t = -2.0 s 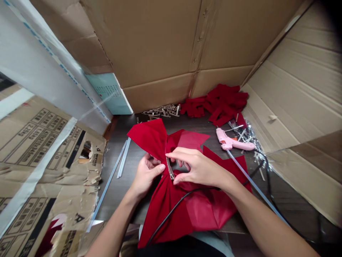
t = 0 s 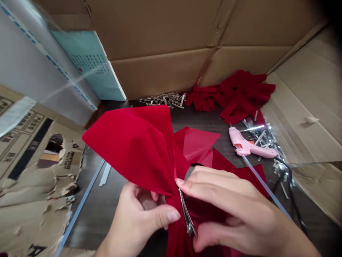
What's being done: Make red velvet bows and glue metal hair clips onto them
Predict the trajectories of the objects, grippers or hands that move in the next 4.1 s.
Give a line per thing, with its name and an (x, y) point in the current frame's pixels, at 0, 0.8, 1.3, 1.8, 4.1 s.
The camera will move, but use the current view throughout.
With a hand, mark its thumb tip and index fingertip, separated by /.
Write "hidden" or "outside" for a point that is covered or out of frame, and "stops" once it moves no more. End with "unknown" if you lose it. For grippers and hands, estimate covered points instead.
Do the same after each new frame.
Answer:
red velvet bow: (175, 196) (156, 184) (161, 189) (167, 195) (169, 192)
metal hair clip: (186, 213) (188, 210) (189, 214) (190, 220) (184, 211)
right hand: (194, 253)/(173, 186) (188, 233)/(173, 207) unknown

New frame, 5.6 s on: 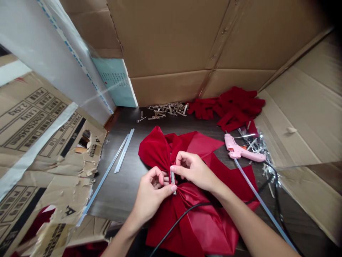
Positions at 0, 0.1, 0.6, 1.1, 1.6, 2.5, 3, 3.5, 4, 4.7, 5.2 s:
red velvet bow: (176, 183) (177, 184) (178, 186) (178, 186) (180, 186) (174, 182) (175, 181) (173, 179) (162, 177) (161, 182) (160, 181)
metal hair clip: (173, 181) (172, 180) (174, 181) (174, 181) (175, 183) (179, 190) (180, 194) (177, 189) (168, 182) (167, 187) (167, 187)
left hand: (177, 185)/(161, 185) (178, 191)/(160, 186) (180, 193)/(161, 188) (178, 191)/(160, 191) (179, 194)/(160, 198) (182, 205)/(163, 210) unknown
right hand: (170, 167)/(178, 167) (171, 164)/(178, 167) (170, 168)/(179, 167) (171, 168)/(179, 168) (172, 170)/(181, 171) (179, 172)/(189, 179) (182, 175)/(190, 183) (179, 172)/(185, 177) (173, 197)/(166, 168) (173, 205)/(160, 171) (173, 205)/(160, 171)

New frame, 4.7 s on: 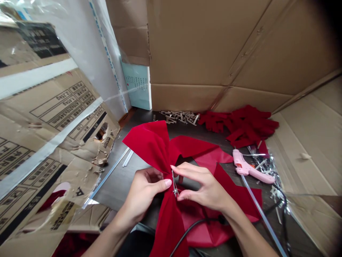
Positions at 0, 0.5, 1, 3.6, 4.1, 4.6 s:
red velvet bow: (169, 178) (168, 178) (169, 175) (166, 181) (146, 193) (124, 207)
metal hair clip: (174, 184) (175, 184) (175, 179) hidden hidden (84, 188)
left hand: (173, 182)/(168, 179) (173, 181)/(170, 179) (173, 176)/(170, 168) unknown
right hand: (178, 202)/(170, 168) (178, 202)/(171, 168) (178, 196)/(170, 162) (193, 222)/(180, 197) unknown

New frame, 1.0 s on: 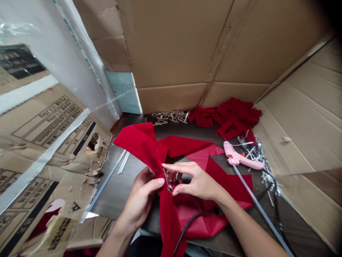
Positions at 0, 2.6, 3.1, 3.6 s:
red velvet bow: (162, 177) (156, 184) (138, 199) (116, 216)
metal hair clip: (168, 181) hidden hidden (71, 205)
right hand: (172, 197)/(162, 164) (184, 220)/(168, 199) unknown

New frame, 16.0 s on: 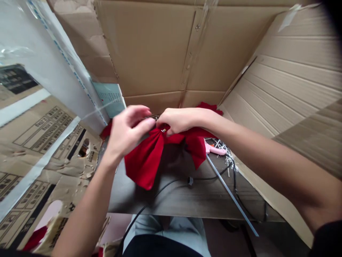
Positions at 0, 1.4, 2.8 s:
red velvet bow with gold tie: (159, 137) (146, 130) (146, 149)
left hand: (150, 123)/(149, 113) (151, 122)/(148, 124) (149, 141)/(148, 142)
right hand: (168, 135)/(164, 134) (153, 156)/(148, 159) (185, 127)/(184, 126)

